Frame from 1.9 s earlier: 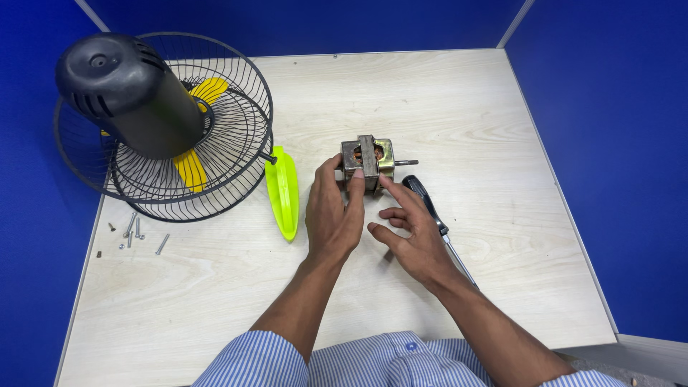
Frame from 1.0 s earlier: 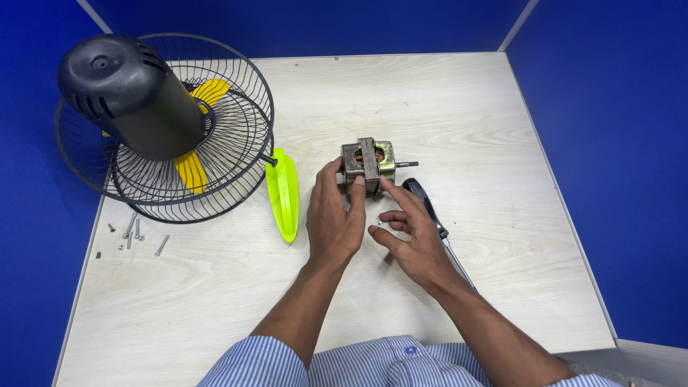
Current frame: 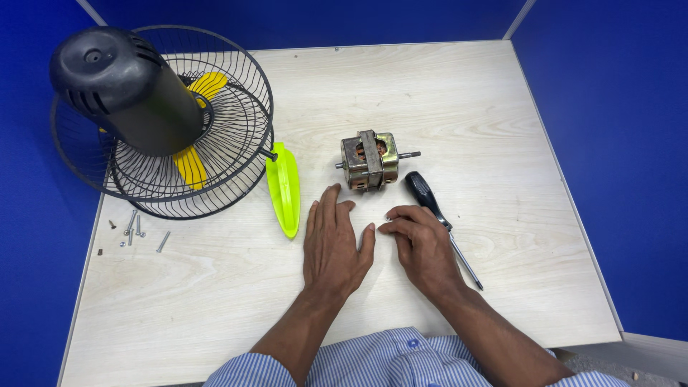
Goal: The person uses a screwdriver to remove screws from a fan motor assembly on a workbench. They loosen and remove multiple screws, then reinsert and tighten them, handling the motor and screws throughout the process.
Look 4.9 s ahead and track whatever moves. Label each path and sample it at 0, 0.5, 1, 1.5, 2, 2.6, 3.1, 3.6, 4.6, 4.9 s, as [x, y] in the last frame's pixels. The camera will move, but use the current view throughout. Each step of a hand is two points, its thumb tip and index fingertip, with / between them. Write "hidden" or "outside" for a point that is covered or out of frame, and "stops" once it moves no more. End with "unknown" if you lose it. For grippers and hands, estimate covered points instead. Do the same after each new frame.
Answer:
lime green plastic piece: [284, 189] [284, 189] [284, 189] [284, 189] [278, 192] [270, 191] stops
small metal nut: [378, 222] [373, 226] [372, 226] [368, 224] [326, 238] [249, 239] [173, 240] stops
left hand: [371, 228]/[349, 203] [372, 234]/[366, 226] [375, 238]/[370, 226] [366, 230]/[362, 221] [325, 247]/[320, 239] [249, 247]/[242, 241] [177, 249]/[167, 246] [180, 251]/[166, 246] [380, 219]/[348, 171] [388, 220]/[357, 176]
right hand: [394, 234]/[383, 231] [388, 230]/[381, 226] [374, 228]/[372, 215] [375, 229]/[376, 218] [376, 229]/[376, 220] unknown

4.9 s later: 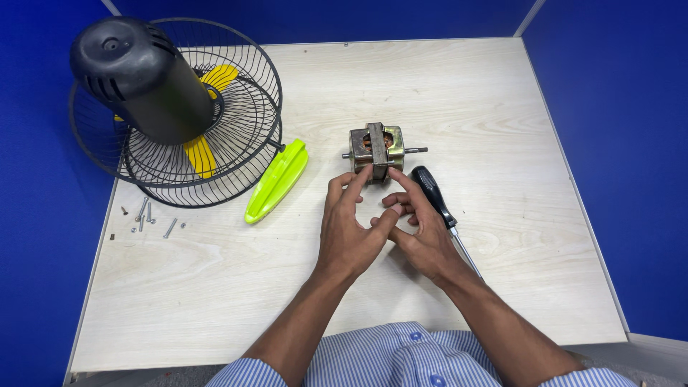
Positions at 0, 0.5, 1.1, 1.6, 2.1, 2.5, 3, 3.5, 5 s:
long silver screw: hidden hidden hidden hidden [400, 163] [400, 162] [414, 163] [378, 204] [197, 233]
left hand: [397, 213]/[367, 168] [397, 207]/[370, 166] [398, 203]/[373, 170] [397, 196]/[377, 169] [398, 197]/[378, 167] [401, 201]/[380, 170] [401, 205]/[384, 183] [389, 207]/[384, 202] [203, 238]/[195, 229]
right hand: [376, 228]/[391, 173] [382, 215]/[393, 169] [387, 188]/[386, 175] [387, 185]/[392, 162] [403, 176]/[403, 164] [403, 169]/[404, 165] [413, 172]/[417, 168] [380, 216]/[378, 213] [383, 220]/[382, 212]

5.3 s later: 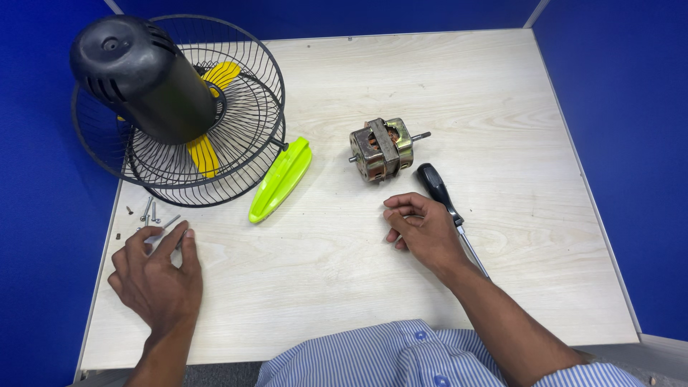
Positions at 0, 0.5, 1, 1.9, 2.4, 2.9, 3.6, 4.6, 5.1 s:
long silver screw: [195, 233] [187, 232] [178, 232] stops
left hand: [190, 238]/[181, 232] [188, 240]/[179, 229] [204, 229]/[174, 216] [410, 181]/[379, 117] [396, 181]/[385, 131] [390, 181]/[385, 132] [381, 177]/[383, 126] [370, 163]/[368, 132] [372, 141]/[360, 123]
right hand: [387, 217]/[385, 208] [386, 218]/[385, 209] [385, 219]/[385, 211] [413, 190]/[425, 203] [426, 213]/[446, 184] [439, 207]/[449, 185] [445, 203]/[455, 182] stops

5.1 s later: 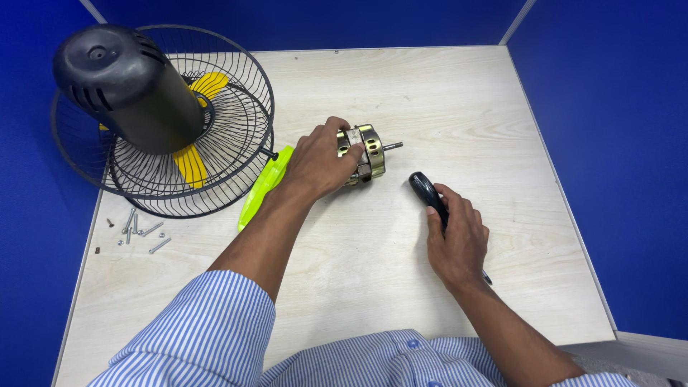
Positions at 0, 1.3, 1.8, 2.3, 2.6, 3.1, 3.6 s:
black-handled screwdriver: [446, 220] [452, 206] [469, 201] [464, 193] [452, 193] [446, 208] [445, 207]
left hand: [359, 151]/[346, 133] [370, 177]/[328, 133] [374, 188]/[333, 134] [373, 188]/[335, 135] [373, 188]/[336, 135] [373, 187]/[335, 134] [361, 169]/[339, 134]
right hand: [430, 212]/[438, 190] [447, 203]/[455, 182] [466, 173]/[486, 153] [477, 162]/[532, 140] [470, 165]/[530, 144] [468, 190]/[498, 183] [471, 188]/[502, 184]

